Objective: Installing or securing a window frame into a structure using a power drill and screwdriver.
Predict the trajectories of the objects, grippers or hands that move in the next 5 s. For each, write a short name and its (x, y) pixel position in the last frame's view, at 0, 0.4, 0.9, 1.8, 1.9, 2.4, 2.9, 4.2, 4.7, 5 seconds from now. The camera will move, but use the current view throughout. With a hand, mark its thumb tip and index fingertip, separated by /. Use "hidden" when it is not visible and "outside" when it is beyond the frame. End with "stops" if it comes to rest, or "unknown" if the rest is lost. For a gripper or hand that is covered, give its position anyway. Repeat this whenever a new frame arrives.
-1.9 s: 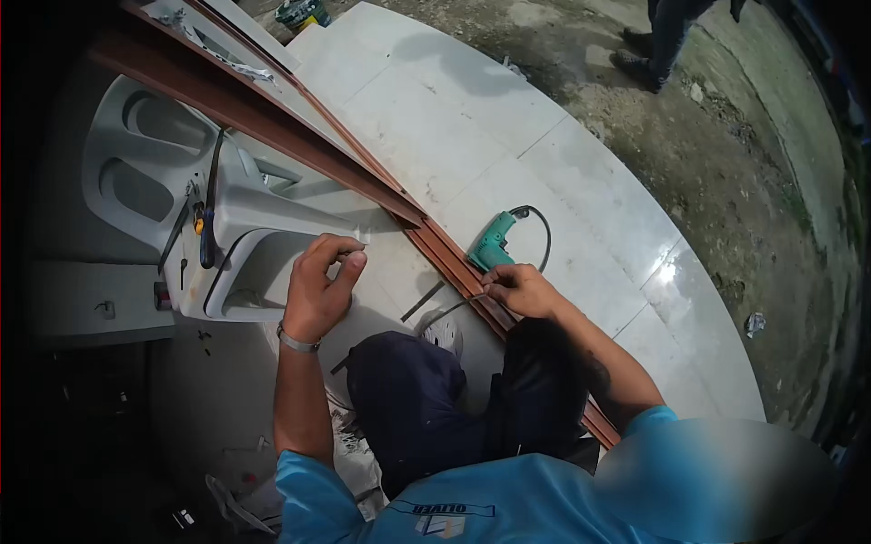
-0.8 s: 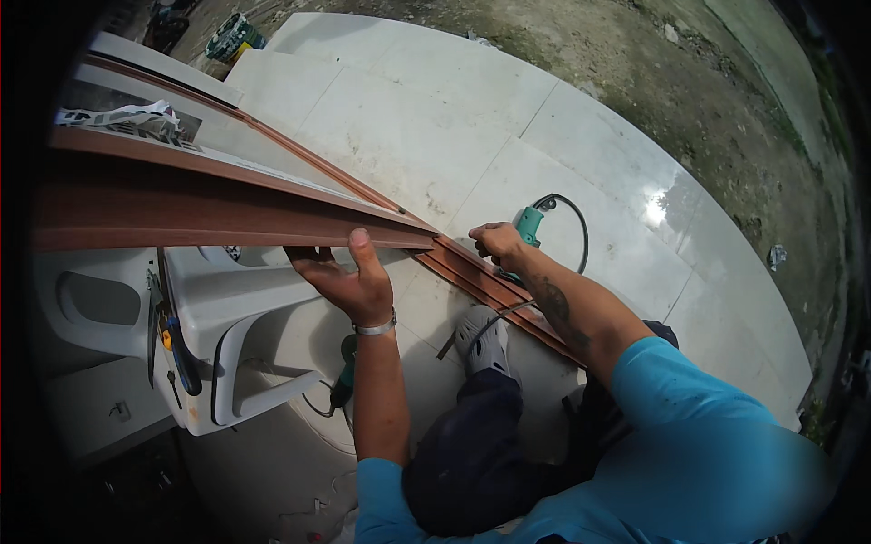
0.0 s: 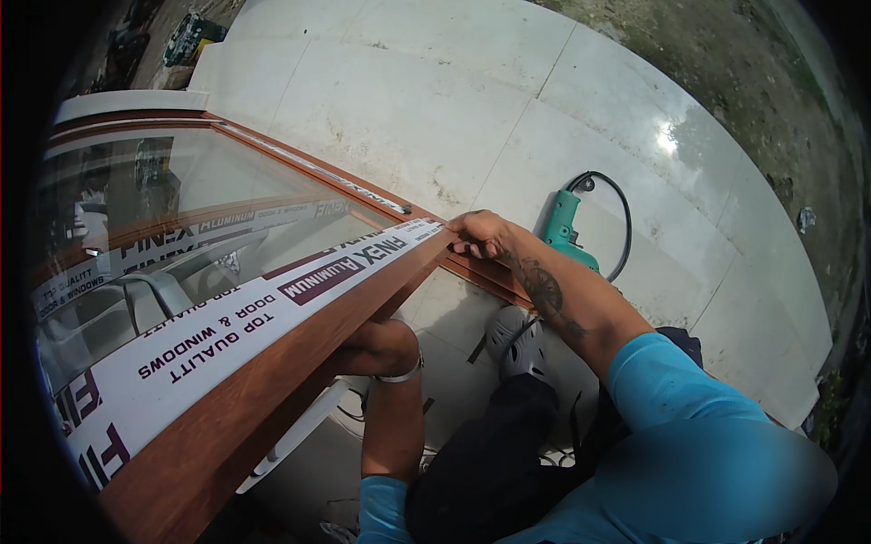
green power drill: (562, 230) (562, 230) (562, 230) (577, 261) (580, 246) (587, 332) (549, 331) (530, 327) stops
left hand: (342, 323)/(297, 304) (337, 323)/(303, 302) (419, 292)/(360, 266) (429, 274)/(405, 275) (466, 277)/(478, 293) (543, 268)/(553, 269) (458, 270)/(422, 280) (411, 255)/(372, 247) (404, 254)/(364, 248) (402, 254)/(365, 248)
right hand: (446, 222)/(451, 237) (447, 221)/(451, 239) (440, 223)/(444, 240) (604, 222)/(586, 216) (622, 212)/(608, 199) (585, 368)/(607, 284) (569, 339)/(546, 341) (539, 352)/(502, 334) stops

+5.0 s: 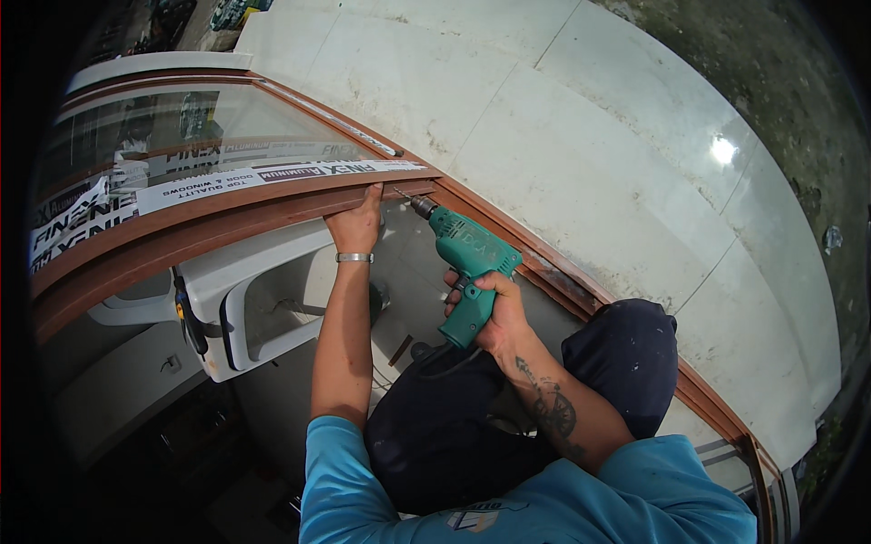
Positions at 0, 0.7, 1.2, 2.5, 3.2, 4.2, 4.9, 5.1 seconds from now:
green power drill: (471, 252) (472, 248) (453, 246) (439, 224) (469, 209) (470, 212) (449, 228) (447, 231)
right hand: (478, 281)/(454, 263) (480, 280)/(456, 264) (474, 275)/(453, 262) (449, 266)/(456, 243) (486, 244)/(472, 230) (494, 236)/(471, 222) (468, 257)/(449, 243) (464, 262)/(444, 241)

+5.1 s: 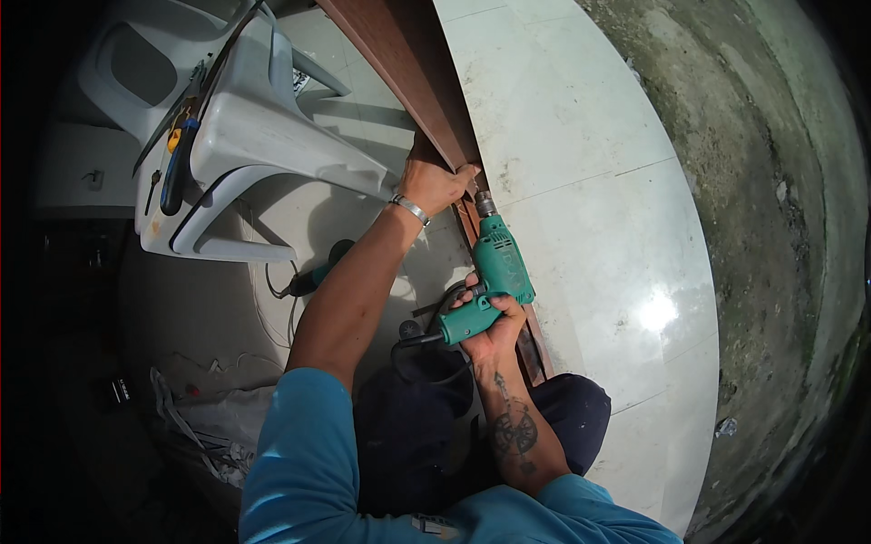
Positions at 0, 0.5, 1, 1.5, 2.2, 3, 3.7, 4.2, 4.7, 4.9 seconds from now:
green power drill: (499, 267) (496, 260) (504, 290) (577, 283) (567, 283) stops
yellow and brown screwdriver: (176, 132) (176, 132) (176, 132) (176, 132) (259, 252) (575, 292) (498, 302) (528, 334) (512, 281) (510, 273)
small metal screw: hidden hidden hidden hidden hidden hidden (317, 143) (457, 213) (478, 189) (477, 184)
left hand: (471, 163)/(463, 151) (470, 166)/(464, 155) (476, 162)/(452, 119) (161, 191)/(170, 191) (231, 302)/(222, 253) (202, 74)/(209, 70) (298, 148)/(315, 130) (452, 210)/(459, 203) (485, 194)/(489, 195) (482, 189)/(487, 192)
right hand: (495, 301)/(482, 270) (494, 292)/(478, 265) (517, 319)/(498, 289) (585, 297)/(574, 277) (265, 291)/(284, 219) (636, 323)/(620, 295) (511, 346)/(521, 296) (527, 363)/(541, 329) (512, 301)/(517, 284) (509, 292)/(517, 277)

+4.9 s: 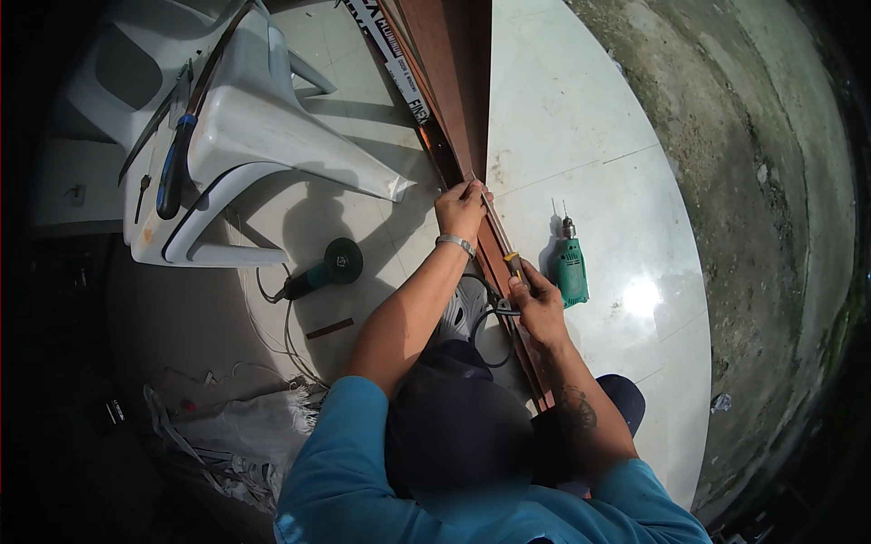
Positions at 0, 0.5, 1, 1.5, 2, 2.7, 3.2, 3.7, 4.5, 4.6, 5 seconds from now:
yellow and brown screwdriver: (513, 261) (513, 256) (511, 245) (510, 241) (504, 241) (499, 239) (504, 233) (502, 229) (507, 227) (498, 231) (504, 225)
small metal screw: (474, 175) (476, 173) (473, 165) (473, 163) (468, 165) (475, 164) (467, 160) stops
left hand: (479, 181)/(484, 184) (488, 200)/(499, 200) (495, 193)/(494, 197) (493, 189)/(498, 193) (492, 194)/(498, 198) (496, 186)/(501, 192) (491, 180)/(493, 183) (492, 174)/(495, 178) (492, 167)/(494, 171) stops
right hand: (512, 280)/(518, 265) (519, 275)/(516, 260) (544, 268)/(527, 262) (532, 271)/(529, 266) (541, 272)/(527, 268) (532, 266)/(521, 258) (544, 262)/(530, 255) (544, 248)/(532, 241) (540, 253)/(520, 251) (533, 252)/(515, 251) (534, 252)/(523, 248)

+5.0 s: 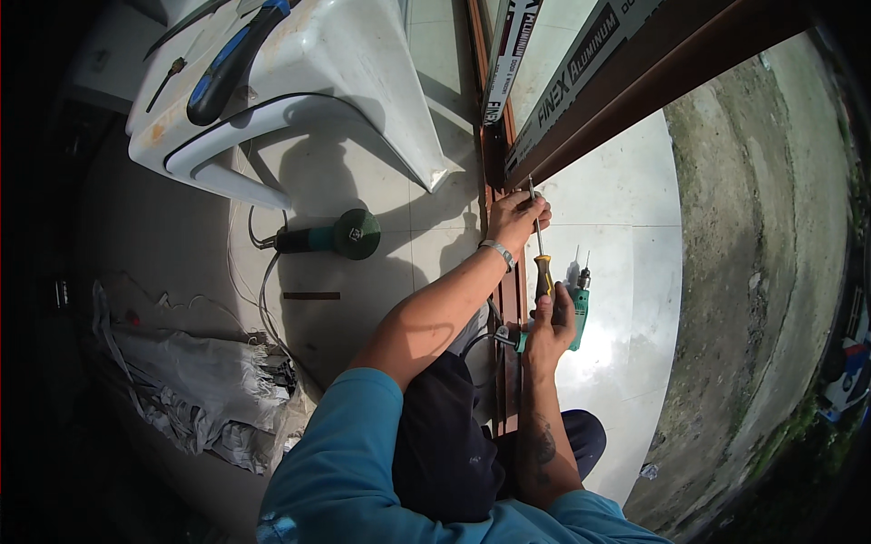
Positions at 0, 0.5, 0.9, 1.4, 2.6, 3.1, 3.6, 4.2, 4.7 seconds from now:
yellow and brown screwdriver: (543, 261) (543, 257) (550, 263) (538, 271) (531, 286) (520, 286) (529, 288) (534, 287) (525, 286)
small metal screw: (531, 180) (531, 176) hidden hidden (525, 206) (521, 206) (526, 209) (531, 210) (522, 206)
left hand: (544, 197)/(546, 201) (542, 197)/(540, 202) (599, 162)/(552, 89) (589, 160)/(547, 108) (561, 175)/(536, 133) (567, 184)/(539, 127) (566, 184)/(528, 122) (567, 183)/(533, 121) (565, 187)/(529, 131)
right hand: (556, 294)/(545, 285) (554, 288)/(550, 278) (555, 282)/(549, 271) (544, 286)/(536, 277) (544, 317)/(541, 305) (527, 315)/(514, 304) (542, 324)/(528, 309) (542, 314)/(539, 305) (526, 311)/(529, 297)

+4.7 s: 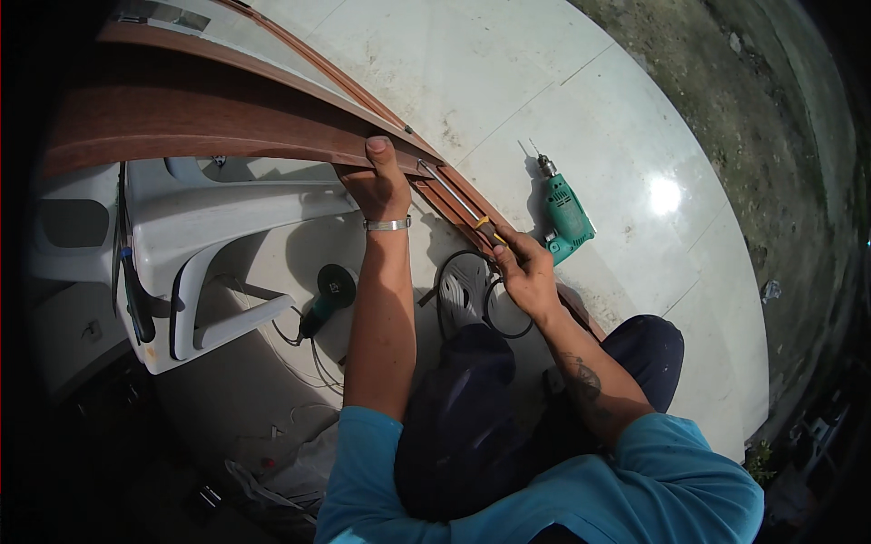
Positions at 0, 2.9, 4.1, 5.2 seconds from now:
left hand: (383, 138)/(346, 118) (395, 145)/(362, 126) (394, 158)/(352, 132) (361, 147)/(352, 158)
right hand: (499, 245)/(496, 229) (506, 239)/(503, 225) (503, 238)/(483, 246) (498, 235)/(502, 219)

